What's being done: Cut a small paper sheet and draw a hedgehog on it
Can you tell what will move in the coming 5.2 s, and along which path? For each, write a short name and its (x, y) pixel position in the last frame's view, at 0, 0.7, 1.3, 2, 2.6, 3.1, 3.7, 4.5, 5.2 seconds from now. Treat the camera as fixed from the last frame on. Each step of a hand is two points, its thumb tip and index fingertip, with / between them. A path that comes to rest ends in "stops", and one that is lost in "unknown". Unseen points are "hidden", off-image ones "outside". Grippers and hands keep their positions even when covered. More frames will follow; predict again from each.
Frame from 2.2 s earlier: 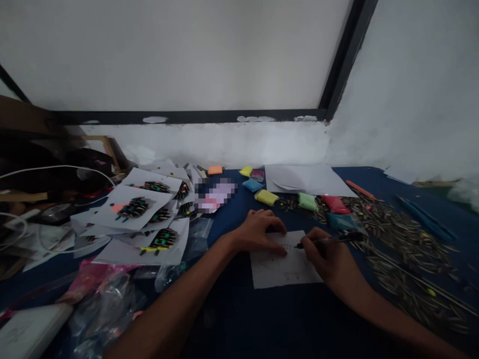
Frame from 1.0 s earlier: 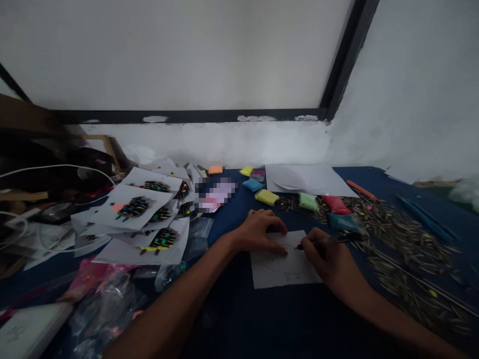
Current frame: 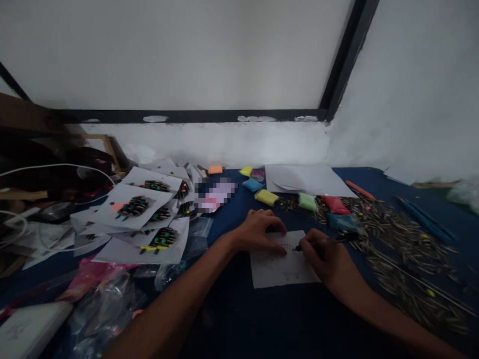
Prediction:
right hand: (300, 240)/(305, 252) (301, 240)/(306, 253) (305, 239)/(309, 253) (303, 239)/(308, 252) (304, 240)/(309, 254) (303, 240)/(308, 255) (302, 240)/(309, 254) (307, 239)/(314, 257) (306, 240)/(310, 254)

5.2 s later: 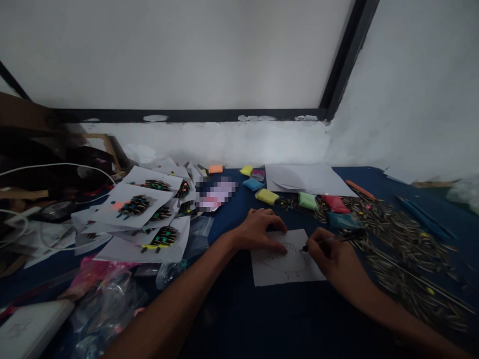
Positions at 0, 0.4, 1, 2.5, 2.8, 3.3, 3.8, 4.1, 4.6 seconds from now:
black pen: (333, 240) (333, 241) (336, 239) (313, 247) stops
left hand: (288, 254)/(286, 234) (287, 253)/(286, 235) (288, 251)/(286, 234) (282, 238)/(286, 234) stops
right hand: (306, 239)/(311, 253) (306, 240)/(312, 254) (309, 237)/(316, 257) (288, 245)/(289, 257) stops

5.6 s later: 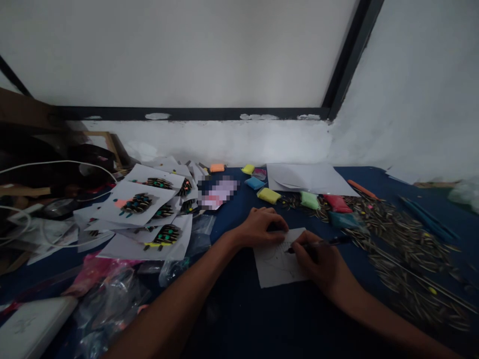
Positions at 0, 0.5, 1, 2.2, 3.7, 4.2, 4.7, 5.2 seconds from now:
black pen: (319, 244) (323, 243) (321, 243) (328, 240) stops
right hand: (293, 243)/(294, 256) (297, 241)/(300, 255) (296, 241)/(298, 254) (299, 238)/(303, 253) stops

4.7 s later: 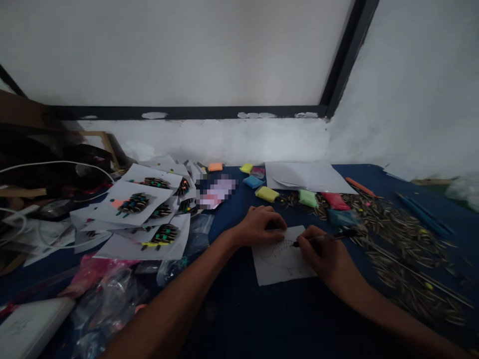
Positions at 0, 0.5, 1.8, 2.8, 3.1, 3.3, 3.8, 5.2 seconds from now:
right hand: (298, 237)/(302, 250) (298, 238)/(302, 251) (301, 237)/(305, 249) (300, 239)/(306, 251) (305, 237)/(312, 252) (306, 238)/(311, 253) (303, 237)/(310, 251) (293, 243)/(294, 257)

